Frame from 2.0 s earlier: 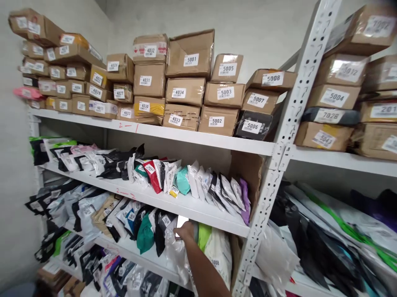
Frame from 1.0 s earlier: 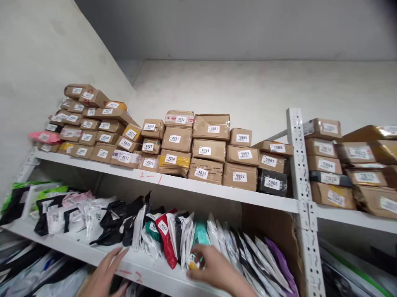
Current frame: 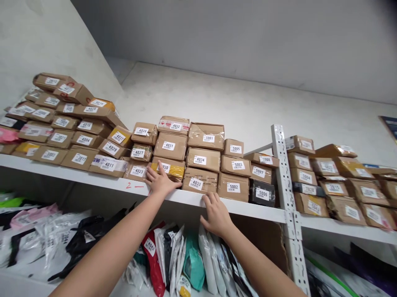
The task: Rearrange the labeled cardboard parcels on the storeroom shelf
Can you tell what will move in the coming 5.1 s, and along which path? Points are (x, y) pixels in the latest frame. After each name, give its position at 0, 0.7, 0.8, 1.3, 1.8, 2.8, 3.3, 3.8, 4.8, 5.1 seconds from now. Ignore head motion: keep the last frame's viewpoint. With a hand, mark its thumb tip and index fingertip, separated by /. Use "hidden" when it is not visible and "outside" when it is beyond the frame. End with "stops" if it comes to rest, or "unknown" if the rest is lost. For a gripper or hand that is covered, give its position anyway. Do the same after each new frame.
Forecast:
parcel 4032 with red and white tape: (174, 125) (174, 125) (174, 125) (174, 125) (174, 125) (174, 125) (174, 125) (174, 125) (174, 125) (174, 117)
left hand: (180, 183)/(156, 163) (178, 182)/(154, 162) (178, 182)/(155, 162) (178, 183)/(155, 162) (150, 153)/(132, 144) (162, 158)/(148, 144) (183, 181)/(160, 159) (178, 182)/(158, 158) (150, 186)/(160, 156) (153, 184)/(159, 154)
right hand: (201, 214)/(202, 201) (202, 208)/(203, 204) (203, 208)/(204, 204) (202, 208)/(205, 204) (202, 209)/(203, 206) (202, 210)/(203, 206) (201, 211)/(202, 206) (200, 212)/(202, 207) (174, 156)/(182, 127) (177, 155)/(181, 132)

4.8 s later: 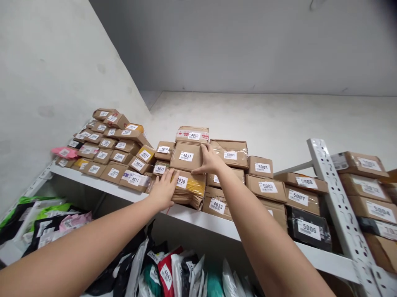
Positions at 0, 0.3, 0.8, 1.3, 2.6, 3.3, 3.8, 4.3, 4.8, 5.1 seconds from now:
yellow-taped cardboard parcel 4030: (185, 187) (186, 187) (186, 187) (186, 189) (186, 188) hidden hidden outside (87, 233) (91, 225)
brown cardboard parcel 4031: (189, 157) (189, 156) (190, 157) (191, 155) (195, 151) (198, 153) (193, 170) (188, 188) stops
parcel 4032 with red and white tape: (192, 135) (193, 135) (192, 135) (194, 129) (194, 126) (200, 121) (195, 140) (189, 153) stops
right hand: (193, 173)/(200, 144) (195, 172)/(199, 149) (197, 172)/(201, 152) (197, 173)/(199, 143) (202, 171)/(197, 138) (204, 172)/(202, 134) (199, 196)/(196, 156) (195, 217)/(190, 171) stops

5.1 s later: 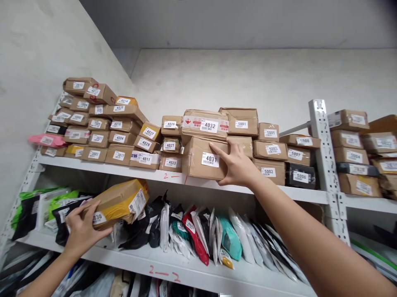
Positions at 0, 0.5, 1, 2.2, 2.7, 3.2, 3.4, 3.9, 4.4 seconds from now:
yellow-taped cardboard parcel 4030: (117, 206) (138, 196) hidden hidden hidden hidden (140, 195) stops
brown cardboard parcel 4031: (207, 160) (207, 160) (207, 162) (198, 159) stops
parcel 4032 with red and white tape: (205, 125) (205, 125) (205, 126) (207, 126) (203, 134) stops
left hand: (109, 220)/(99, 202) (128, 206)/(126, 194) (180, 154)/(186, 156) (197, 129)/(187, 122) (190, 139)/(185, 133) (162, 145)/(147, 134) (155, 148)/(135, 134) (160, 144)/(141, 138) (162, 143)/(141, 131)
right hand: (218, 182)/(209, 144) (219, 183)/(210, 145) (219, 185)/(210, 146) (206, 182)/(199, 144) (201, 180)/(201, 149) (194, 174)/(199, 150) (194, 173)/(199, 151) stops

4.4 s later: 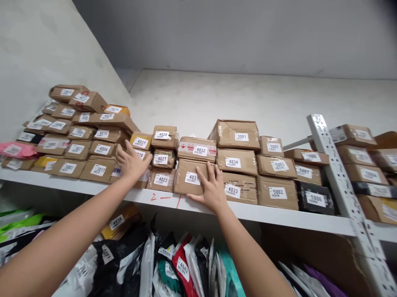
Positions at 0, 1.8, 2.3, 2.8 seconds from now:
small yellow parcel 4021: (141, 141) hidden hidden (166, 146)
small brown parcel 4029: (140, 154) hidden hidden (161, 160)
flat brown parcel 5008: (309, 157) (308, 156) (301, 153) (304, 153)
right hand: (188, 194)/(196, 169) (323, 164)/(310, 150) (307, 160)/(314, 147) (307, 165)/(326, 161)

